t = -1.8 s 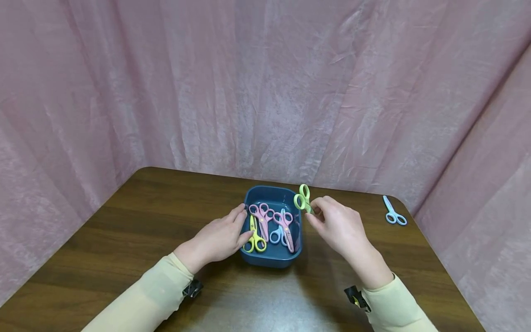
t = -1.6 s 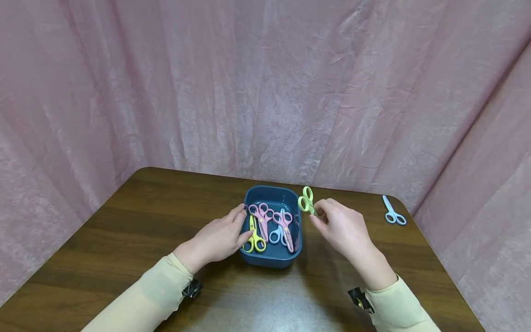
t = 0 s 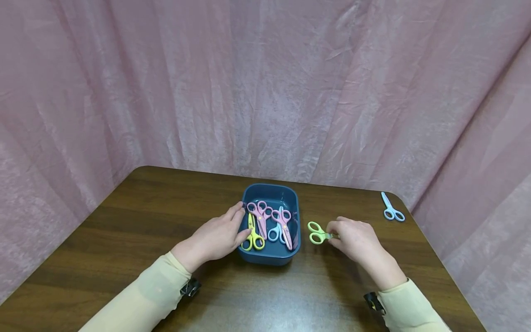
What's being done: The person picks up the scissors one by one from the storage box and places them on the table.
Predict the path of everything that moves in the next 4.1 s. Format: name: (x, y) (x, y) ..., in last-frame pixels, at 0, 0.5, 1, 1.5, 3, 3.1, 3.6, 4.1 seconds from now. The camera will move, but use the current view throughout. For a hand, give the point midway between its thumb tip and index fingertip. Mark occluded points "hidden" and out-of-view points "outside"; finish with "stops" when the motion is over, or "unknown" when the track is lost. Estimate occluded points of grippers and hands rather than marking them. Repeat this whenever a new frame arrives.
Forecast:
green scissors: (324, 235) (326, 241) (326, 244) (325, 243) (328, 248) (329, 248) (331, 244) (332, 249)
right hand: (327, 240) (330, 246) (329, 246) (328, 244) (320, 255) (320, 255) (324, 261) (318, 268)

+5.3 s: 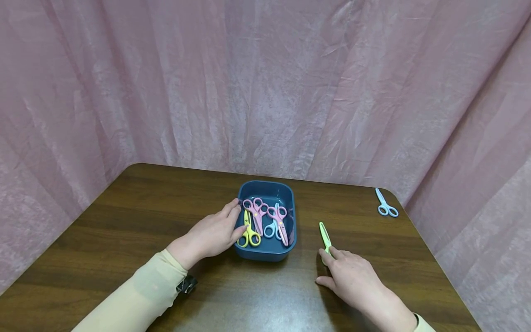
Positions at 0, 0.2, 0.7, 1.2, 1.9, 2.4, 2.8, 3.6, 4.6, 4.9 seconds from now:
green scissors: (328, 244) (327, 244) (332, 238) (337, 229) (342, 219) (345, 211) (347, 207) (353, 202) (359, 198) (361, 198)
right hand: (316, 265) (317, 265) (320, 259) (324, 248) (330, 235) (332, 226) (334, 220) (339, 214) (346, 209) (347, 209)

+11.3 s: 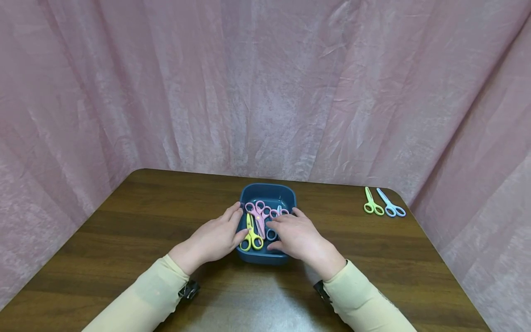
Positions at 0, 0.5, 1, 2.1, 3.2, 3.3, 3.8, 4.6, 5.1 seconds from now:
pink scissors: (279, 215) (279, 215) (279, 215) hidden hidden hidden hidden (280, 247) (279, 244)
right hand: (265, 237) (266, 243) (267, 241) (265, 230) (267, 229) (267, 229) (268, 233) (268, 225) (263, 217)

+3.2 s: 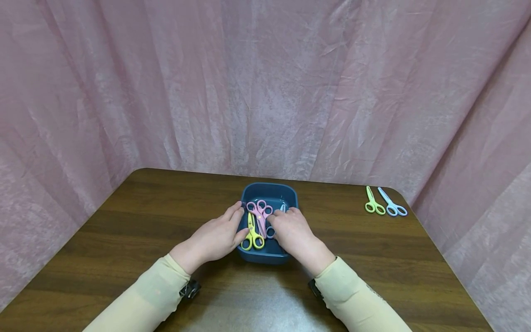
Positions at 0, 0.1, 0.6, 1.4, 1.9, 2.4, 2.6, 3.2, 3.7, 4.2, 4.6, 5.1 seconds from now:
pink scissors: hidden hidden hidden (281, 246) (279, 244) (283, 238) (284, 236) (290, 236) (293, 238) (292, 240) (293, 235) (300, 227)
right hand: (268, 228) (268, 228) (269, 233) (269, 225) (263, 217) (269, 220) (271, 219) (284, 219) (290, 225) (291, 227) (291, 225) (298, 218)

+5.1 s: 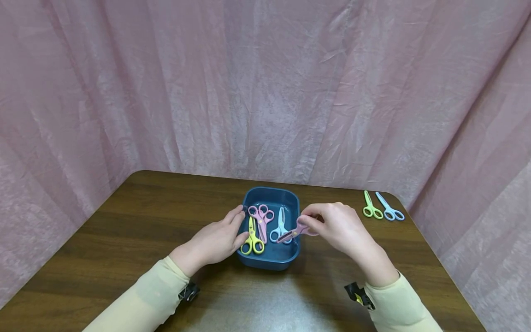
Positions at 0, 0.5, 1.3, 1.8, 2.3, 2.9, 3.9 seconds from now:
pink scissors: (299, 231) (306, 225) (321, 215) (327, 216) (329, 217) (321, 220) (318, 225)
right hand: (297, 221) (306, 216) (324, 206) (329, 207) (329, 210) (320, 221) (314, 244)

